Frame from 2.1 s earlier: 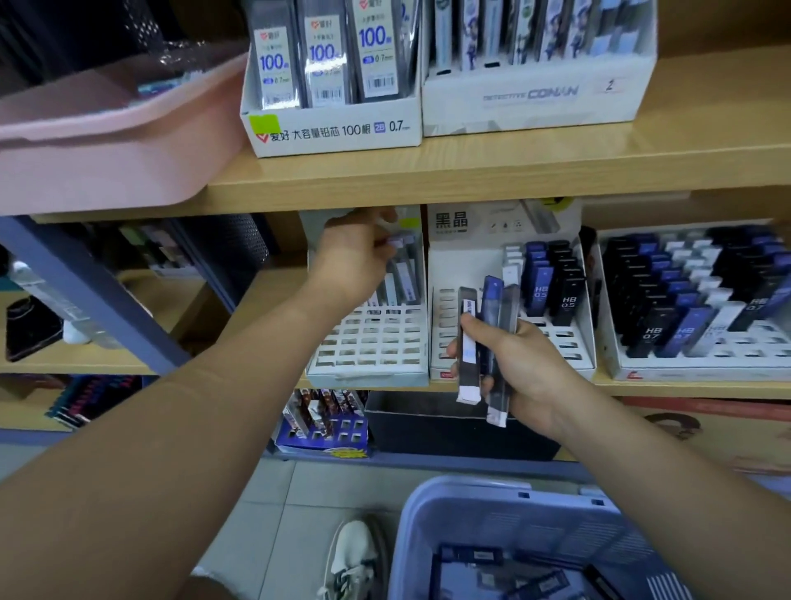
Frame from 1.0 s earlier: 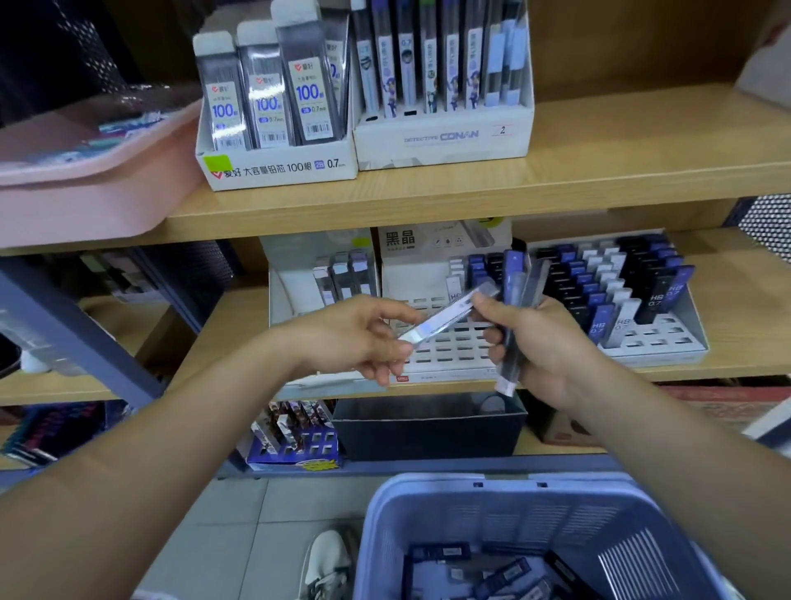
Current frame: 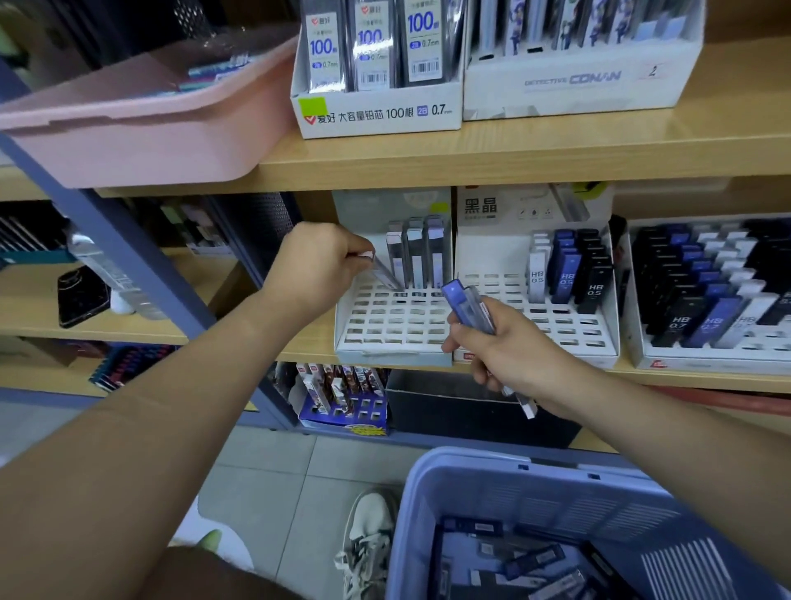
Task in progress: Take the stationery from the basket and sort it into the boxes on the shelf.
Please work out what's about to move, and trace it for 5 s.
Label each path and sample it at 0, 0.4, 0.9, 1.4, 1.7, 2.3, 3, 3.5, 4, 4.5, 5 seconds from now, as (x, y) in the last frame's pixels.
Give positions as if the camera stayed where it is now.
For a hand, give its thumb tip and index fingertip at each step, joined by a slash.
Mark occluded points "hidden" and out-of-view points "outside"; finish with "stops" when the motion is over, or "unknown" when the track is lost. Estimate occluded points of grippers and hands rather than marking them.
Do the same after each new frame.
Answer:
blue HB lead refill case: (466, 314) (480, 316) (479, 317) (486, 313) (498, 320) (575, 326) (613, 342) (612, 312) (559, 312) (562, 316) (739, 318)
white HB 0.5 lead refill case: hidden hidden hidden (509, 344) (522, 345) hidden hidden (666, 333) (635, 331) (684, 379) outside
grey lead refill case with white cap: (503, 353) (513, 346) (511, 347) (519, 339) (533, 344) (610, 350) (655, 369) (685, 342) (658, 346) (710, 390) outside
left hand: (369, 256)/(367, 251) (372, 244)/(366, 249) (361, 240)/(380, 240) (383, 238)/(391, 232) (384, 236)/(390, 228) (472, 271)/(515, 235) (531, 281)/(574, 225) (577, 256)/(595, 233) (543, 299)/(537, 281) (532, 298)/(548, 292) (704, 293)/(723, 282)
right hand: (452, 323)/(450, 322) (462, 310)/(457, 312) (466, 326)/(459, 320) (474, 317)/(461, 309) (481, 315)/(475, 312) (563, 332)/(563, 324) (604, 347)/(599, 336) (608, 319)/(611, 305) (574, 313)/(580, 316) (628, 375)/(623, 367) outside

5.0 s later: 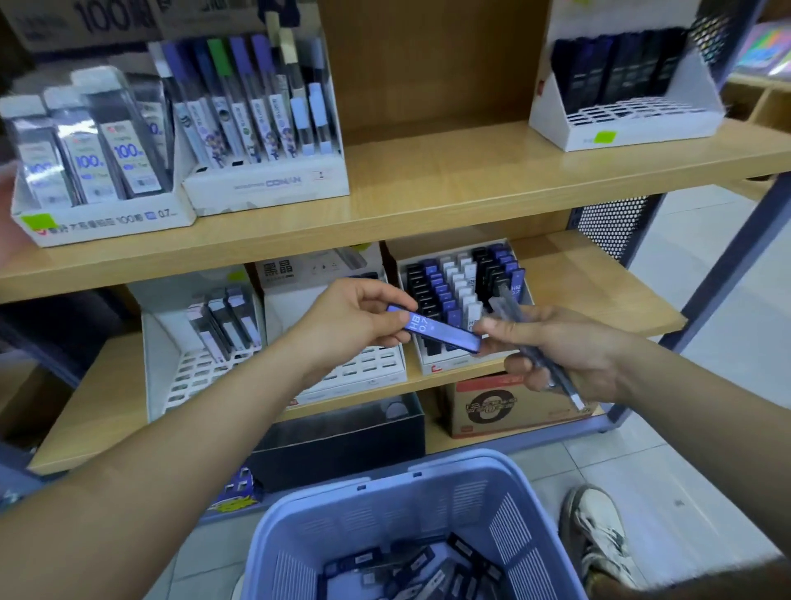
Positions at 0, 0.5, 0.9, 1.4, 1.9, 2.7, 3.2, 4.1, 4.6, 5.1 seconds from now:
blue HB lead refill case: (435, 329) (497, 313) (520, 286) (521, 295) stops
white HB 0.5 lead refill case: (522, 340) (581, 334) (621, 329) (606, 321) (596, 319) (434, 337) (358, 342) (191, 342) (276, 326) (327, 322)
grey lead refill case with white cap: (541, 348) (583, 350) (637, 334) (624, 325) (615, 325) (489, 341) (425, 358) (334, 370) (336, 360) (394, 364)
left hand: (404, 317)/(414, 308) (479, 299)/(488, 290) (519, 271)/(522, 257) (525, 272)/(530, 265) (517, 272)/(517, 274) (393, 325)/(412, 322) (337, 341)/(340, 320) (180, 340)/(174, 331) (263, 310)/(271, 292) (318, 308)/(327, 295)
right hand: (479, 330)/(474, 334) (527, 342)/(532, 341) (589, 308)/(589, 304) (584, 310)/(568, 303) (576, 308)/(563, 296) (443, 322)/(444, 323) (377, 341)/(376, 347) (315, 367)/(305, 362) (336, 363)/(333, 350) (364, 349)/(361, 351)

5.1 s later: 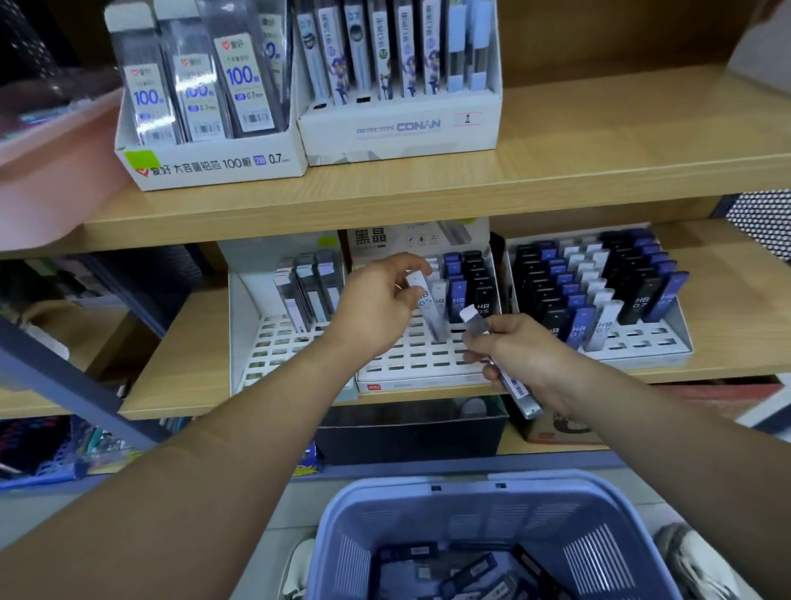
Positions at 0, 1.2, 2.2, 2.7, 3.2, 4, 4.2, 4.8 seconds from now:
grey lead refill case with white cap: (501, 362) (497, 362) (278, 309) (290, 317) (298, 313) (290, 312) stops
left hand: (418, 287)/(430, 272) (430, 299)/(428, 261) (258, 292)/(256, 285) (262, 301)/(276, 286) (241, 305)/(283, 276) (408, 507)/(422, 507) outside outside
right hand: (465, 339)/(461, 342) (471, 343)/(465, 333) (354, 379)/(337, 344) (343, 378)/(333, 362) (341, 379)/(336, 366) (523, 533)/(519, 534) outside outside

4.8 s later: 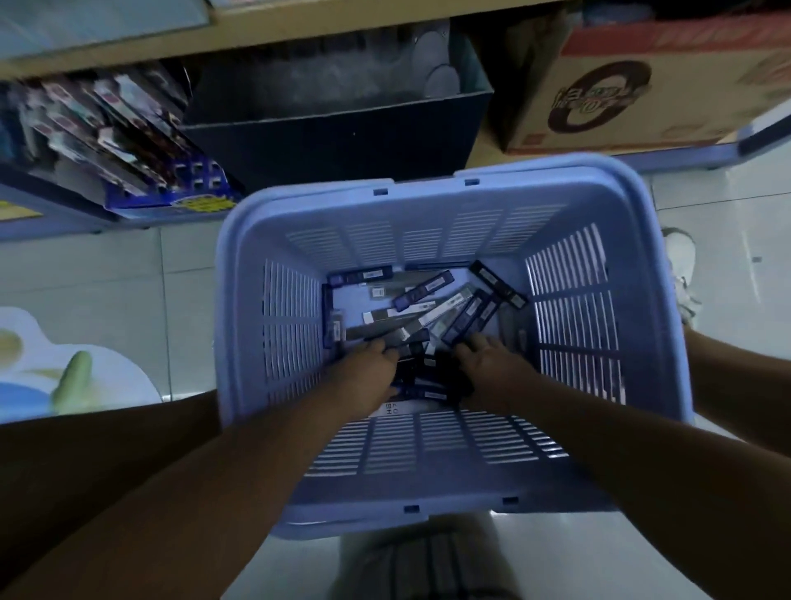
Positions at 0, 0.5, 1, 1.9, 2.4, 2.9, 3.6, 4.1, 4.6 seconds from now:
blue HB lead refill case: hidden hidden (443, 257) outside outside (406, 68) hidden hidden hidden
blue HB lead refill case: hidden (471, 287) (472, 166) hidden hidden hidden hidden hidden hidden
left hand: (396, 385)/(390, 358) (366, 328)/(385, 307) (376, 229)/(416, 208) unknown
right hand: (459, 403)/(455, 349) (466, 322)/(472, 326) (433, 236)/(425, 231) unknown

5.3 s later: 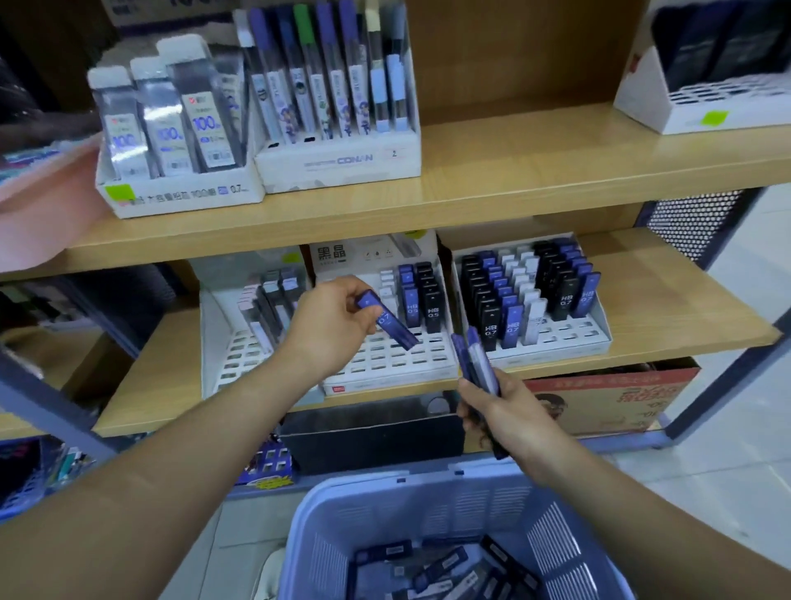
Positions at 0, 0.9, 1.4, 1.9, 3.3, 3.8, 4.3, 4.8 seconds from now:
blue HB lead refill case: (387, 319) (589, 290) (596, 297) stops
blue HB lead refill case: (467, 369) (654, 312) (652, 309) (639, 298) (582, 299) (416, 315) (399, 313) (406, 308)
black HB lead refill case: (491, 427) (673, 356) (673, 354) (679, 344) (697, 346) (599, 355) (504, 341) (487, 332)
white HB 0.7 lead refill case: (484, 371) (678, 305) (678, 305) (672, 295) (693, 303) (579, 303) (502, 295) (487, 288)
blue HB lead refill case: (481, 361) (678, 295) (678, 295) (669, 282) (689, 292) (571, 295) (497, 287) (485, 281)
left hand: (376, 307)/(380, 308) (598, 278)/(597, 260) (607, 283)/(605, 269) (621, 257)/(638, 259) (557, 275)/(569, 265) (401, 282)/(411, 282) (395, 302)/(397, 296) (396, 284)/(400, 273)
right hand: (458, 379)/(457, 384) (642, 312)/(636, 321) (644, 309)/(632, 318) (636, 301)/(610, 310) (659, 307)/(640, 319) (556, 310)/(537, 337) (477, 317)/(466, 328) (462, 305)/(455, 317)

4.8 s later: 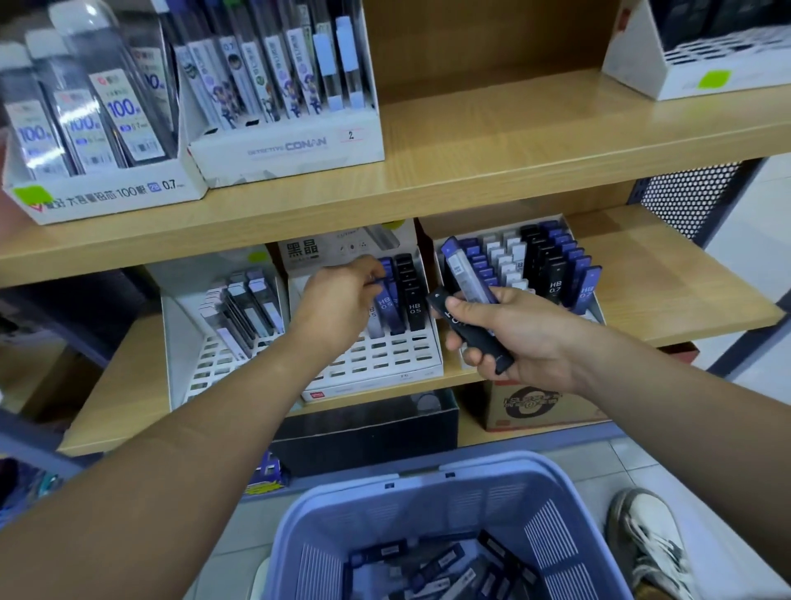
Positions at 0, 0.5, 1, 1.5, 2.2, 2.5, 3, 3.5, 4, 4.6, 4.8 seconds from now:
black HB lead refill case: (471, 330) (474, 330) (444, 325) (399, 337) (365, 316) (395, 319) (415, 313) (417, 315) (419, 318) (419, 318) hidden
white HB 0.7 lead refill case: (470, 282) (481, 284) (458, 286) (442, 304) (476, 350) (502, 351) (493, 334) (465, 319) (437, 314) (403, 320) (447, 317)
blue HB lead refill case: (467, 275) (464, 278) (446, 277) (448, 292) (480, 343) (507, 345) (498, 331) (476, 313) (469, 298) (480, 344) (538, 354)
left hand: (373, 280)/(378, 268) (383, 289)/(386, 287) (412, 319)/(418, 285) (377, 315)/(382, 306) (355, 306)/(363, 299) (386, 313)/(395, 300) (409, 292)/(413, 280) (444, 275)/(450, 286) (405, 309)/(411, 282) (383, 303)/(388, 293) (422, 300)/(432, 289)
right hand: (442, 302)/(436, 314) (451, 319)/(444, 314) (427, 305)/(417, 327) (420, 333)/(412, 328) (465, 346)/(463, 368) (493, 348)/(491, 373) (480, 322)/(471, 350) (459, 305)/(442, 334) (455, 315)/(442, 323) (466, 352)/(477, 379) (533, 349)/(549, 390)

